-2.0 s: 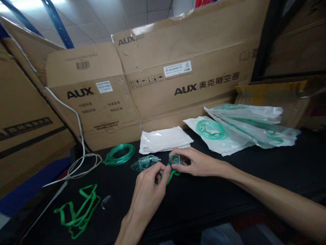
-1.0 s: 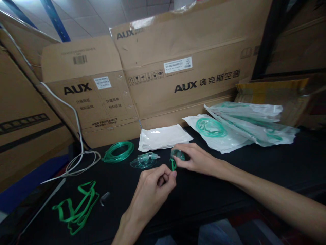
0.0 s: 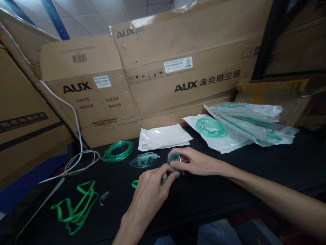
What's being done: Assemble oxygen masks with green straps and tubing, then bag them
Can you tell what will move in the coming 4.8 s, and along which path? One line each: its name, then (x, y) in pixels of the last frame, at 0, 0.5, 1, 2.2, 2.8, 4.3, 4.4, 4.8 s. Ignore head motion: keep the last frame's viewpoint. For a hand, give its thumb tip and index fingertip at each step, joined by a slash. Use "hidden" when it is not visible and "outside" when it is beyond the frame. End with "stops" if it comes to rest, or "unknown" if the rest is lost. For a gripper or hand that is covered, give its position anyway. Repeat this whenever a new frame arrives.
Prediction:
clear green oxygen mask: (174, 159) (177, 162) (177, 162) (179, 162) (178, 164) (174, 167) stops
green elastic strap: (164, 180) (164, 182) (167, 182) (137, 182) (80, 203) hidden hidden hidden
left hand: (175, 174)/(176, 175) (173, 173)/(170, 183) (177, 176)/(177, 168) (133, 163)/(128, 170) (68, 194)/(67, 195) (154, 185)/(153, 166) (167, 178)/(167, 163) (171, 175)/(167, 161)
right hand: (171, 165)/(170, 166) (181, 171)/(168, 164) (179, 171)/(168, 163) (183, 171)/(170, 162) (184, 172)/(170, 164) (177, 180)/(167, 164) unknown

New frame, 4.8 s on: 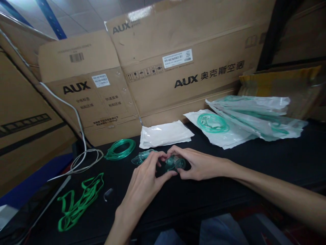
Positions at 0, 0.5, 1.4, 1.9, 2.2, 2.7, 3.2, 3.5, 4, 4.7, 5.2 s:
clear green oxygen mask: (175, 163) (172, 165) (172, 159) (173, 159) (170, 160) (174, 156) (176, 159) (176, 161) (176, 163) (176, 160) (177, 160)
metal nose clip: hidden hidden (167, 159) (166, 160) (166, 158) (167, 156) (169, 159) (169, 160) (170, 161) (169, 157) (170, 153)
left hand: (171, 172)/(167, 158) (169, 170)/(173, 163) (160, 161)/(162, 156) (167, 166)/(166, 155) (165, 166)/(166, 156) (163, 159)/(164, 155) (165, 162)/(168, 158) (166, 163)/(167, 160) (168, 164)/(166, 163) (168, 164)/(169, 162) (172, 157)/(172, 161)
right hand: (179, 174)/(167, 161) (173, 179)/(169, 168) (171, 167)/(168, 156) (171, 168)/(170, 156) (170, 162)/(164, 154) (169, 159)/(165, 156) (170, 164)/(164, 161) (170, 164)/(163, 164) (169, 164)/(165, 168) (170, 157)/(165, 162) (172, 154)/(170, 162)

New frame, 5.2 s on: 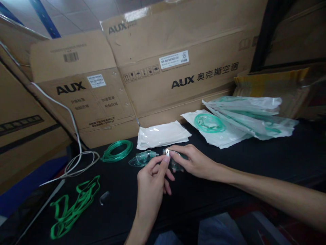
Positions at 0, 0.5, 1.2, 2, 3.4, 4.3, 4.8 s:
clear green oxygen mask: (175, 161) (176, 160) (178, 163) (177, 167) (173, 162) (170, 171) (171, 171)
metal nose clip: (168, 154) (169, 153) (169, 155) (168, 163) (163, 163) (117, 192) (103, 198)
left hand: (170, 158)/(170, 162) (172, 156)/(173, 159) (172, 157)/(172, 162) (169, 170)/(170, 155) (163, 169)/(167, 158) (119, 198)/(121, 177) (102, 207)/(106, 182)
right hand: (170, 154)/(168, 163) (171, 154)/(171, 163) (171, 154)/(172, 164) (167, 154)/(170, 161) (169, 171)/(168, 161) (169, 179)/(168, 173) (168, 181)/(168, 174)

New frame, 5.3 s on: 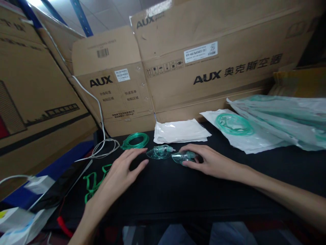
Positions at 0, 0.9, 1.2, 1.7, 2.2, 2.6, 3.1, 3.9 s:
clear green oxygen mask: (183, 157) (169, 149) (168, 149) (167, 149) (165, 150) (164, 152) (166, 153) (167, 151)
left hand: (147, 163)/(147, 151) (161, 154)/(162, 148) (161, 154)/(163, 149) (162, 150)/(164, 149) (165, 154)/(164, 147) (163, 154)/(163, 145) (162, 155)/(166, 148) (164, 151)/(167, 147)
right hand: (183, 163)/(179, 154) (171, 152)/(167, 141) (171, 151)/(167, 140) (171, 154)/(165, 143) (171, 154)/(164, 141) (174, 154)/(163, 145) (173, 155)/(168, 149) (174, 155)/(167, 144)

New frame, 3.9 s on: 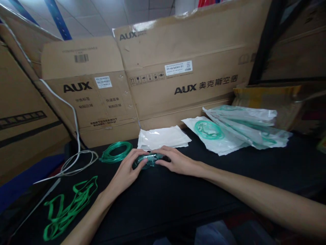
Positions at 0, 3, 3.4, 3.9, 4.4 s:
white and clear packaging bag: (212, 135) (207, 123) (160, 122) (149, 123) (151, 119)
oxygen mask with coiled green tubing and strap: (209, 129) (203, 120) (157, 115) (148, 119) (155, 117)
left hand: (147, 160)/(150, 155) (190, 116)/(190, 118) (143, 121)/(149, 120) (137, 126)/(141, 125) (150, 129)/(149, 125)
right hand: (158, 163)/(150, 153) (228, 105)/(219, 114) (180, 138)/(181, 138) (169, 130)/(175, 136) (172, 126)/(170, 124)

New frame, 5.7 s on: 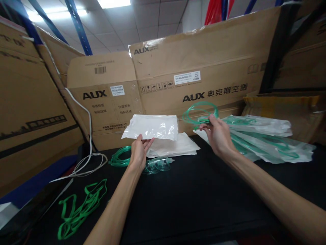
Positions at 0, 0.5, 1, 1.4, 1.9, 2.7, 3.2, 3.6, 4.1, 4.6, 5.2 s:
white and clear packaging bag: (151, 128) (169, 142) (173, 144) stops
oxygen mask with coiled green tubing and strap: (201, 114) (208, 108) (205, 106) (201, 109) (184, 136) (183, 194) (187, 196) (186, 205) (186, 204) (187, 208) (188, 209)
left hand: (142, 135)/(146, 133) (155, 136)/(156, 144) (167, 138)/(166, 136) (179, 148)/(176, 145) unknown
right hand: (208, 114)/(207, 121) (216, 109)/(213, 117) (214, 109)/(209, 116) (212, 110)/(206, 118) (204, 124)/(208, 133) (188, 179)/(193, 178) (180, 179)/(174, 162) (174, 180)/(173, 180) (175, 178)/(173, 181) (175, 178)/(173, 185) (175, 178)/(171, 185)

